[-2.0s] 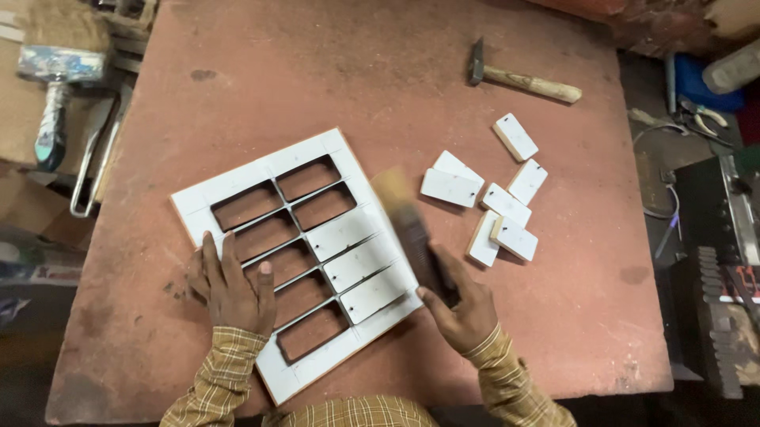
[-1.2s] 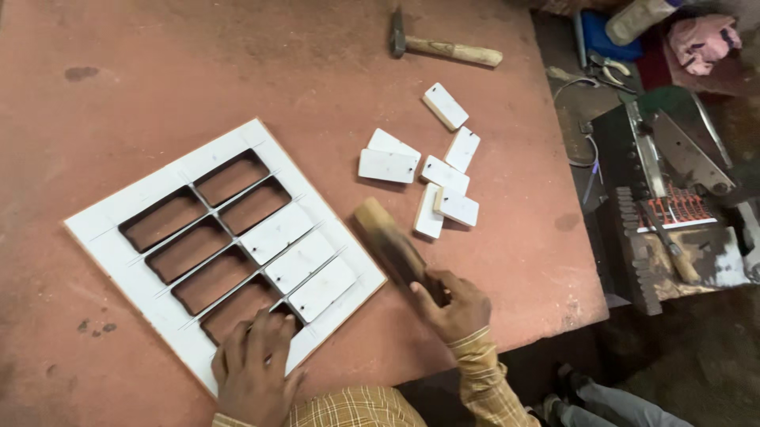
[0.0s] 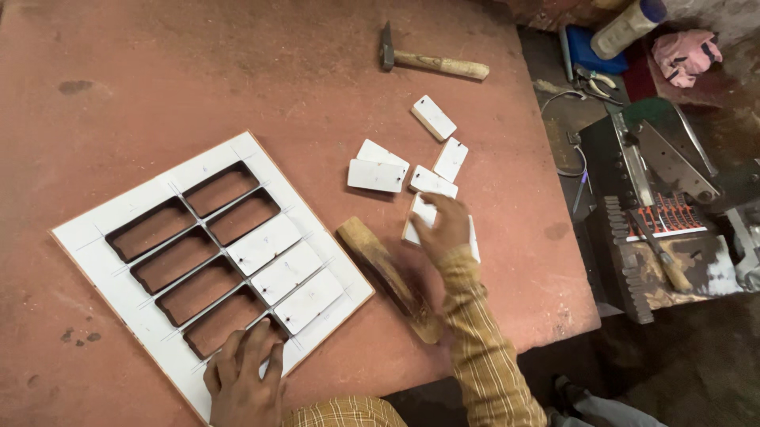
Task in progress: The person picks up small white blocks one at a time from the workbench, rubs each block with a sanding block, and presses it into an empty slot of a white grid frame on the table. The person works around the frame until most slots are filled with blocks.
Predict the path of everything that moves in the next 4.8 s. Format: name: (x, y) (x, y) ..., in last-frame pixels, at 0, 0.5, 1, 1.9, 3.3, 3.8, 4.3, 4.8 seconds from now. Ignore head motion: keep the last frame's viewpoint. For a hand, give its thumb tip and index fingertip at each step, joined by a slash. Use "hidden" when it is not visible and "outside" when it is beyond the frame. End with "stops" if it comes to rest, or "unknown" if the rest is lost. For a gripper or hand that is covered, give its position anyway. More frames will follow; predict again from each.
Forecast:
white grid frame: (220, 263) (220, 263) (220, 263) (220, 263) (196, 293) (197, 286) stops
wooden sanding block: (388, 279) (388, 279) (388, 279) (388, 279) hidden (401, 278) (354, 269) (386, 249)
small white block: (375, 176) (383, 216) stops
small white block: (382, 155) (382, 155) (380, 161) (298, 199) (238, 223) (257, 215) (261, 226) (261, 229)
left hand: (283, 386)/(279, 345) (283, 396)/(279, 352) (288, 391)/(285, 343) (303, 394)/(294, 351) (181, 225)/(150, 185) (263, 232)/(241, 207) (261, 252)/(240, 219) (263, 253)/(240, 228)
right hand: (408, 210)/(418, 189) (378, 234)/(401, 216) (387, 177)/(394, 134) (303, 210)/(307, 179) (256, 243)/(241, 181) (398, 284)/(393, 278) (364, 286)/(359, 251) (385, 299)/(365, 263)

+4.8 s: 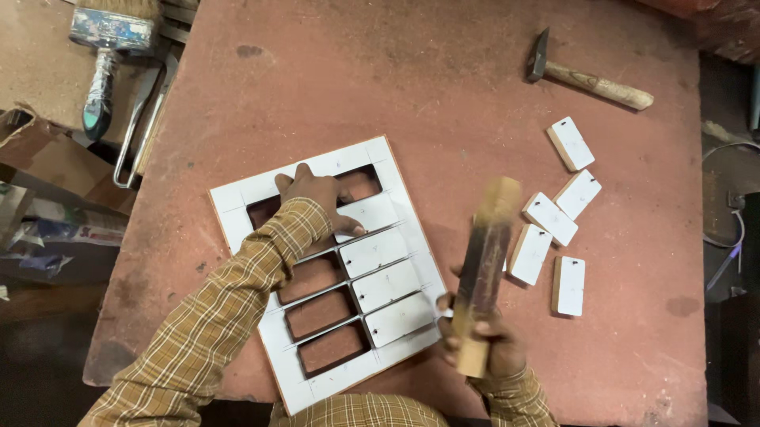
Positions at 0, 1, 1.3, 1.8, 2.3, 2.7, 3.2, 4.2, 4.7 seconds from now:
wooden sanding block: (487, 273) (416, 271) (486, 249) (431, 278) (487, 236) (505, 233) (386, 258) (439, 259) (439, 259)
small white block: (492, 241) (492, 241) (492, 241) (492, 241) (492, 241) (492, 241) (492, 241) (490, 236) (496, 216)
small white block: (367, 216) (356, 220) (357, 218) (343, 225) (338, 227) (332, 230) stops
left hand: (362, 239)/(346, 208) (350, 243)/(327, 213) (354, 245)/(348, 204) (339, 241)/(323, 215) (339, 245)/(320, 220) (335, 248)/(320, 220) (306, 224)/(297, 201) (300, 278)/(290, 245) (329, 257)/(299, 221)
right hand: (474, 324)/(457, 278) (434, 297)/(443, 267) (479, 280)/(488, 242) (442, 303)/(442, 255) (462, 275)/(468, 262) (481, 266)/(491, 254) (420, 306)/(417, 260) (483, 242)/(522, 215) (514, 228)/(512, 196)

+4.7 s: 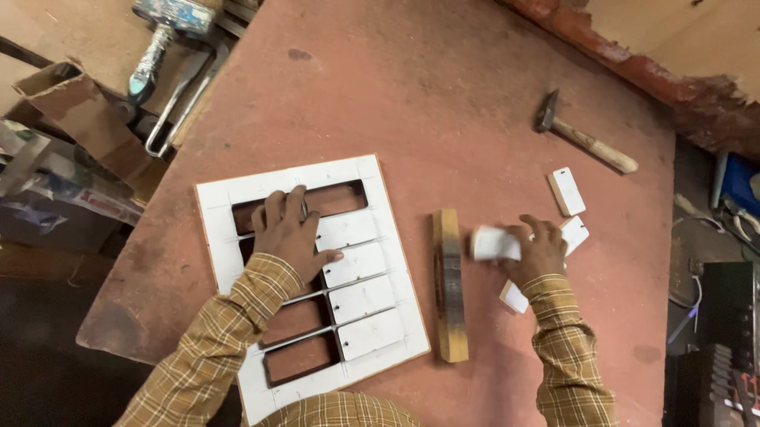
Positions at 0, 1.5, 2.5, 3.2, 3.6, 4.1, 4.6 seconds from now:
wooden sanding block: (450, 285) (450, 285) (450, 285) (454, 277) (407, 276) (454, 242) (418, 239)
small white block: (496, 244) (324, 206) (324, 195) (358, 203) (354, 204) (353, 204) (344, 206)
left hand: (338, 257)/(314, 219) (317, 184)/(326, 160) (321, 200)/(322, 169) (345, 212)/(331, 175) (337, 212)/(322, 178) (338, 211)/(321, 171) (330, 214)/(313, 185)
right hand: (508, 259)/(511, 229) (333, 222)/(342, 189) (330, 214)/(319, 155) (457, 304)/(445, 291) (420, 299)/(414, 265) (433, 268)/(444, 245) (409, 276)/(426, 243)

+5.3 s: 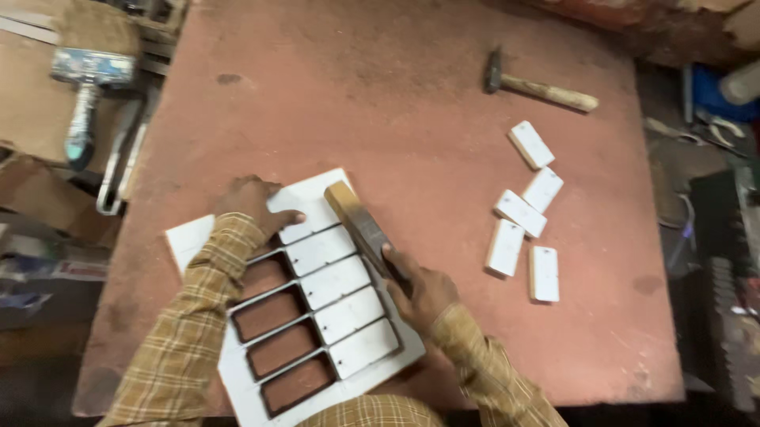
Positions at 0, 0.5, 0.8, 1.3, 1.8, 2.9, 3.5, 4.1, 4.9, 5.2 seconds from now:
white grid frame: (297, 295) (287, 291) (288, 288) (296, 295) (299, 295) (307, 243) stops
wooden sanding block: (369, 240) (437, 202) (437, 202) (437, 202) (437, 202) (437, 202) (437, 202) (442, 278) (403, 369) (424, 354)
small white block: (544, 274) (539, 271) (542, 274) (493, 292) (481, 298) (315, 325) (323, 316) (323, 311) (319, 314) (319, 316)
small white block: (308, 217) (306, 170) stops
left hand: (307, 219)/(282, 185) (239, 315)/(219, 286) (292, 398)/(292, 374) (321, 418)/(294, 373) (320, 415)/(285, 395) (293, 376)/(284, 349) (324, 368)/(295, 325) (328, 326)/(331, 302) (324, 332)/(325, 308) (325, 335)/(326, 309)
right hand: (386, 279)/(389, 244) (534, 248)/(543, 238) (532, 290)/(562, 276) (485, 314)/(512, 287) (469, 308)/(490, 282) (341, 334)/(313, 307) (342, 308)/(336, 258) (447, 308)/(428, 298) (417, 400)/(421, 351) (420, 397)/(428, 352)

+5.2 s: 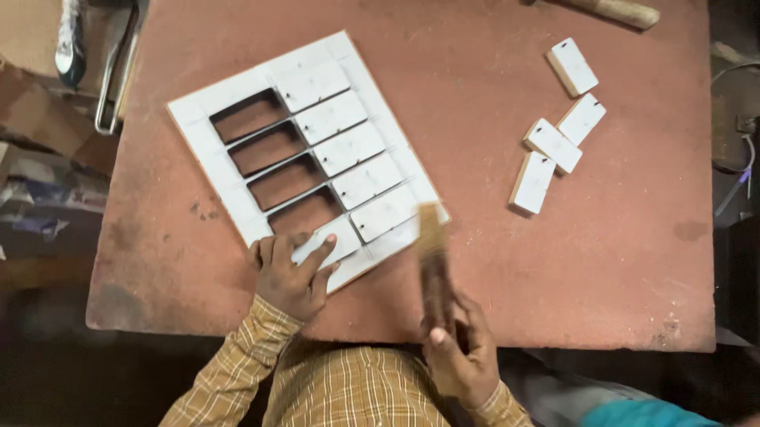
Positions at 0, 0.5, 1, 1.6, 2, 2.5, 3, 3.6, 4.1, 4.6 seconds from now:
wooden sanding block: (437, 291) (371, 262) (451, 202) (471, 177) stops
small white block: (553, 146) (553, 146) (553, 146) (553, 146) (549, 143) (563, 171) (445, 245) (327, 219) (313, 224) (325, 220)
left hand: (334, 266)/(335, 239) (323, 302)/(315, 274) (329, 321)/(302, 255) (317, 312)/(300, 245) (334, 311)/(324, 243) (286, 221)/(277, 206) (306, 209)/(309, 213) (318, 286)/(297, 253) (319, 296)/(312, 269) (319, 294)/(314, 273)
right hand: (431, 332)/(442, 290) (396, 311)/(397, 262) (451, 250)/(478, 212) (549, 206)/(555, 196) (526, 153)/(565, 121) (609, 149)/(556, 142) (446, 248)/(435, 214) (352, 231)/(320, 199) (342, 231)/(299, 213) (343, 241)/(310, 207)

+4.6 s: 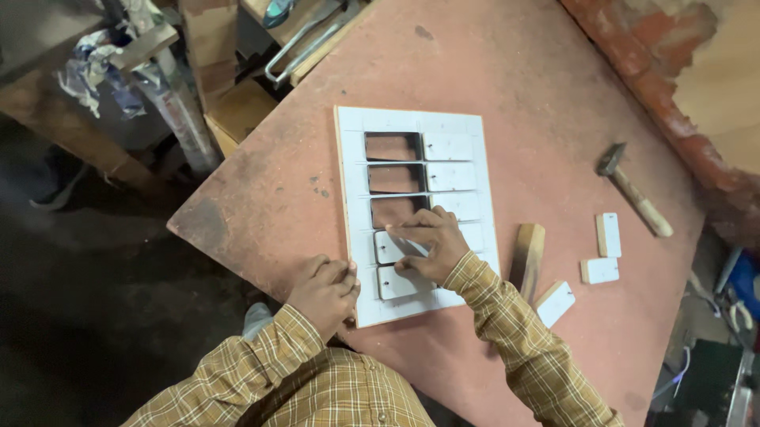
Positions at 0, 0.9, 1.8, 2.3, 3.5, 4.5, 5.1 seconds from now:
wooden sanding block: (526, 268) (523, 309) (442, 329) (452, 312) (518, 332) stops
small white block: (600, 270) (600, 270) (600, 270) (600, 270) (600, 270) (551, 336) (505, 399)
left hand: (352, 303)/(354, 282) (402, 260)/(412, 232) (403, 258)/(411, 237) (404, 258)/(411, 231) (369, 317)/(388, 235) (382, 212)/(396, 144) (362, 211)/(410, 138)
right hand: (399, 270)/(389, 229) (513, 352)/(493, 330) (441, 365)/(451, 318) (444, 367)/(468, 324) (542, 337)/(553, 330) (581, 331)/(547, 311) (533, 403)/(507, 374)

